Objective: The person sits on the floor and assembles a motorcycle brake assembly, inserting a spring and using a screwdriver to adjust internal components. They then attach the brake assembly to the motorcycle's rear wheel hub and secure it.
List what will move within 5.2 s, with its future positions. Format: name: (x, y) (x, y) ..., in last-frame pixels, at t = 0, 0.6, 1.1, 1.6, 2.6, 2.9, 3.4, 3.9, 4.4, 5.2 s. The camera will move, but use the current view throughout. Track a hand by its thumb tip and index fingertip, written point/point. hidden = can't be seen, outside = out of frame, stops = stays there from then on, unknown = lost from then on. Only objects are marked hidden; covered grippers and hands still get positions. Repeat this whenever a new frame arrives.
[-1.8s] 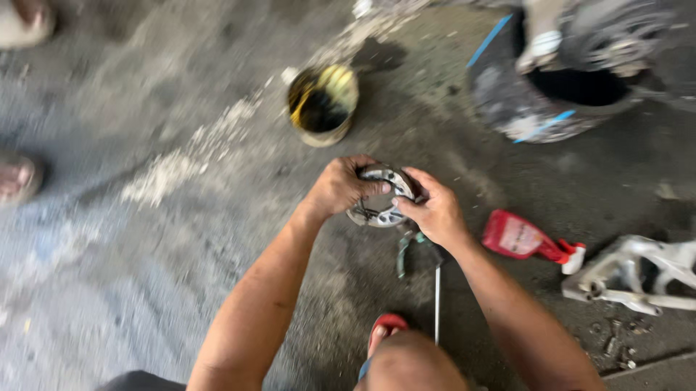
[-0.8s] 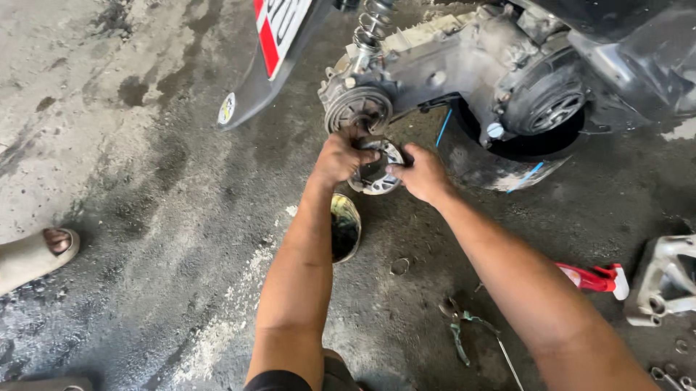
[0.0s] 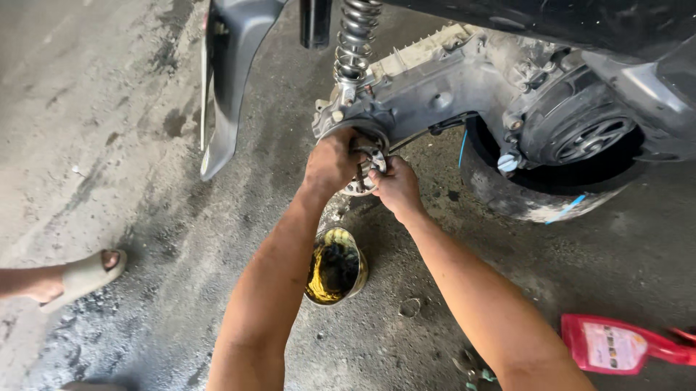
left hand: (362, 153)/(360, 136) (359, 154)/(353, 136) (355, 164)/(350, 133) (338, 177)/(327, 149) (343, 188)/(326, 152) (344, 184)/(323, 152) (343, 182)/(325, 170) (338, 182)/(326, 161) (337, 178)/(322, 161) (372, 177)/(357, 175)
right hand: (371, 171)/(373, 168) (369, 169)/(373, 166) (373, 168)/(380, 158) (368, 168)/(375, 151) (356, 180)/(376, 148) (357, 182)/(379, 150) (359, 181)/(382, 148) (354, 176)/(382, 143) (370, 172)/(388, 158) (357, 164)/(341, 151)

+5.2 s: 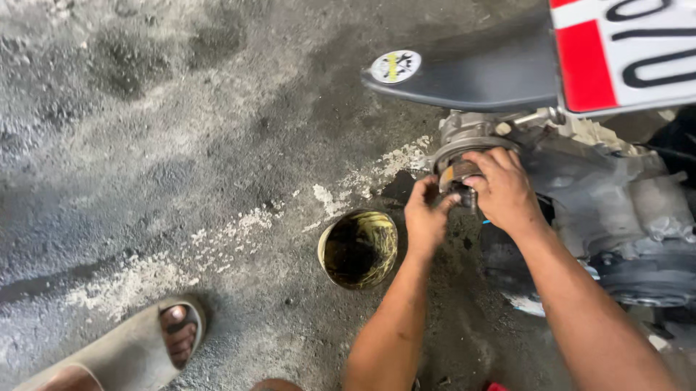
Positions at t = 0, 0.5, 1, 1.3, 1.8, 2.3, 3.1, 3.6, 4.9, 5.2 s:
ring-shaped brake shoe assembly: (462, 181) (465, 185) (461, 178) (459, 175) (458, 182) (443, 174) (467, 177) (467, 179) (467, 169) (469, 173)
left hand: (456, 195)/(438, 180) (458, 192)/(447, 179) (457, 189)/(446, 178) (452, 186)/(436, 176) (441, 184)/(431, 159) (440, 177)/(440, 147) (479, 177)/(492, 158) (479, 179)/(492, 160) (473, 175)/(504, 139) (480, 178)/(506, 136)
right hand: (470, 180)/(466, 157) (456, 191)/(463, 169) (457, 184)/(456, 160) (452, 175)/(462, 159) (499, 186)/(513, 181) (451, 189)/(458, 180) (458, 180)/(471, 176) (464, 183)/(469, 191) (453, 175)/(473, 170) (450, 185)/(471, 176)

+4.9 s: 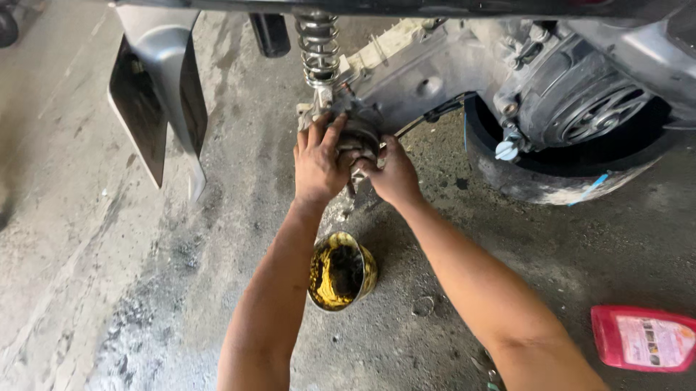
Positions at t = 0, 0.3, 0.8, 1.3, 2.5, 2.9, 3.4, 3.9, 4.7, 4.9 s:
ring-shaped brake shoe assembly: (357, 152) (359, 155) (351, 153) (348, 163) (343, 161) (343, 161) (343, 161) (351, 159) (360, 158) (339, 167)
left hand: (353, 157)/(342, 116) (355, 157)/(339, 113) (349, 155)/(336, 114) (321, 176)/(335, 120) (316, 231)/(306, 189) (334, 197)/(343, 199) (366, 177)/(343, 167) (368, 180)/(358, 169) (357, 171)/(360, 162) (350, 176)/(350, 155)
right hand: (356, 163)/(378, 139) (357, 174)/(381, 144) (345, 158)/(370, 138) (339, 202)/(356, 191) (347, 209)/(361, 196) (400, 221)/(414, 214) (383, 178)/(372, 138) (346, 159)/(342, 123) (361, 154)/(360, 127) (320, 174)/(318, 135)

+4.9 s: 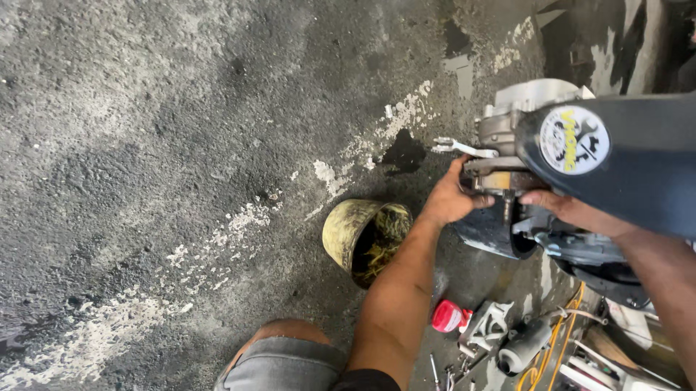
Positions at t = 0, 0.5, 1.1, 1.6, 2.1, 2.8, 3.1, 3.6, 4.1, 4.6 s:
silver brake arm lever: (460, 147) (463, 149) (452, 137) (437, 153) (428, 147) (416, 138) (414, 131) (418, 140) (410, 126) (412, 129)
left hand: (500, 196)/(473, 146) (449, 118)/(442, 120) (440, 127)/(436, 127) (433, 134)/(428, 129) (411, 164)/(419, 134) (403, 137)/(412, 108) (412, 156)/(421, 133) (403, 147)/(413, 116) (404, 156)/(421, 129) (419, 157)/(434, 138)
right hand: (526, 199)/(541, 150) (520, 181)/(539, 138) (519, 175)/(539, 135) (501, 195)/(503, 188) (492, 180)/(492, 167) (471, 191)/(471, 181) (464, 208)/(464, 198) (447, 212)/(447, 201) (445, 226)/(447, 218) (446, 226)/(447, 214)

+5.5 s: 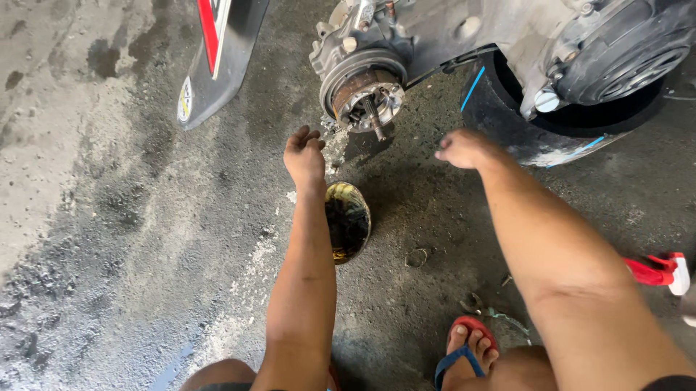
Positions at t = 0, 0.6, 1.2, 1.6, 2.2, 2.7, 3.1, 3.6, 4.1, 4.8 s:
ring-shaped brake shoe assembly: (368, 101) (368, 102) (378, 96) (377, 98) (365, 104) (382, 112) (384, 114) (381, 108) (390, 115) (386, 135)
left hand: (313, 136)/(308, 124) (331, 119)/(325, 103) (347, 103)/(343, 81) (345, 100)/(342, 73) (337, 89)/(323, 74) (363, 110)/(347, 89) (365, 111)/(353, 98) (368, 113)/(349, 97) (379, 123)/(354, 112) (367, 153)/(350, 144)
right hand: (432, 155)/(440, 144) (377, 137)/(378, 129) (373, 118)/(379, 112) (373, 119)/(381, 113) (382, 130)/(391, 123) (378, 120)/(383, 110) (381, 119)/(381, 116) (378, 117)/(384, 105) (391, 121)/(407, 116) (409, 138)/(418, 114)

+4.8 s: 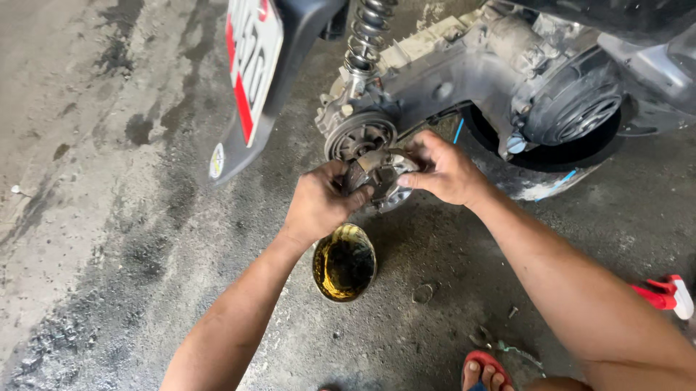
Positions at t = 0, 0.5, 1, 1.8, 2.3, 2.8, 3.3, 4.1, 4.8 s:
ring-shaped brake shoe assembly: (381, 179) (379, 161) (343, 170) (323, 184) (380, 165) (380, 174) (372, 164) (368, 163) (370, 157)
left hand: (366, 196)/(351, 189) (349, 156)/(371, 145) (330, 175)/(340, 159) (328, 178)/(331, 168) (368, 156)/(361, 129) (371, 168)/(368, 141) (367, 158)/(358, 134) (364, 163)/(361, 130) (360, 160)/(362, 131)
right hand: (402, 181)/(409, 161) (394, 143)/(395, 135) (352, 212)/(343, 172) (333, 211)/(317, 178) (395, 176)/(392, 163) (389, 184)/(385, 180) (377, 173)/(374, 169) (370, 171)/(383, 167) (367, 168)/(377, 154)

